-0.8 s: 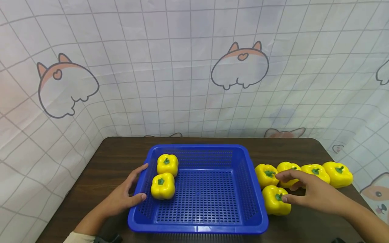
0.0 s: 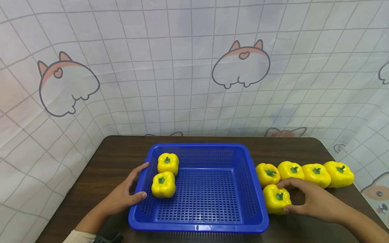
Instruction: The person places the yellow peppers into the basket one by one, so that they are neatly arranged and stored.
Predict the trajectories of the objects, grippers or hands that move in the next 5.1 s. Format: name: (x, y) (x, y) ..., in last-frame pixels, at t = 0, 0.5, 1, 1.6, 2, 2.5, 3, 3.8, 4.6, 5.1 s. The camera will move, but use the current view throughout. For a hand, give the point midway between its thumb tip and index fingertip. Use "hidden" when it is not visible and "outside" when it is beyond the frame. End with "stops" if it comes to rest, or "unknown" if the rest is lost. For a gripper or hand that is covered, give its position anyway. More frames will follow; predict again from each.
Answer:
yellow bell pepper: (277, 199) (281, 194) (284, 179) (267, 174) (253, 173) (236, 175) (219, 180) (200, 188) (183, 201) (173, 205)
right hand: (277, 195) (282, 189) (286, 175) (270, 169) (256, 167) (238, 169) (221, 176) (201, 183) (184, 196) (174, 200)

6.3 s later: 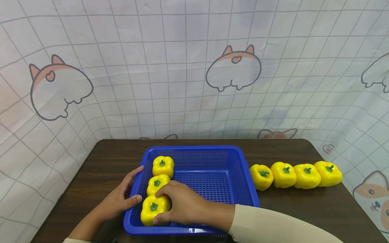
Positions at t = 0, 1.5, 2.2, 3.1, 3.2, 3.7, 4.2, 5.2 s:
right hand: (156, 205) (179, 208) (215, 190) (264, 165) (268, 164) (289, 158) (304, 156) (316, 163)

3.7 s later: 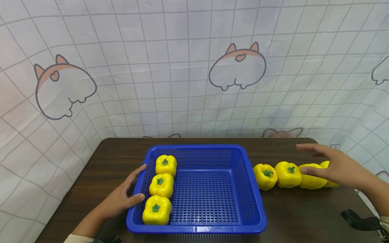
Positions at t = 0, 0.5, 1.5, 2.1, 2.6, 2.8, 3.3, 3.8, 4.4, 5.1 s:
yellow bell pepper: (331, 175) (331, 175) (331, 175) (334, 173) (334, 173) (335, 174) (337, 162) (331, 153) (315, 148) (293, 144)
right hand: (294, 157) (309, 156) (322, 162) (325, 168) (328, 169) (331, 168) (335, 156) (329, 146) (311, 142) (291, 139)

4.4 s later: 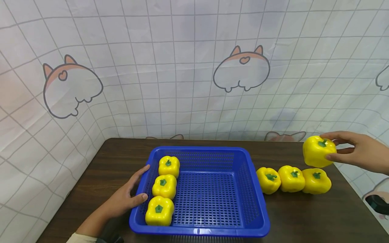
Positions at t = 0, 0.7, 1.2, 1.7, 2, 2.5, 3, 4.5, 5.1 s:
yellow bell pepper: (319, 151) (296, 146) (283, 144) (268, 142) (260, 142) (248, 142) (236, 144) (210, 151) (202, 155)
right hand: (316, 145) (295, 142) (282, 140) (269, 137) (261, 138) (249, 138) (237, 140) (212, 147) (204, 151)

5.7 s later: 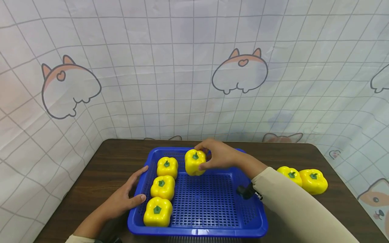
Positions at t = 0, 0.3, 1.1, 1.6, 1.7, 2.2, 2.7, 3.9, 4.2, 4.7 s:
yellow bell pepper: (195, 162) (193, 165) (188, 167) stops
right hand: (197, 158) (195, 161) (191, 163) (189, 165) (189, 165) (191, 163) (201, 160) (242, 157) (251, 158) (267, 158)

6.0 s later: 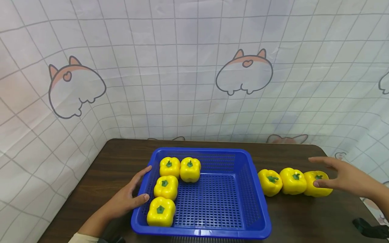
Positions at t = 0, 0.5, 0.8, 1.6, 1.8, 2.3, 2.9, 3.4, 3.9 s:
yellow bell pepper: (318, 184) (318, 184) (318, 184) (321, 181) (322, 175) (320, 165) (304, 160) (290, 159) (279, 160)
right hand: (305, 169) (311, 174) (311, 176) (316, 174) (318, 169) (317, 159) (302, 155) (287, 153) (275, 153)

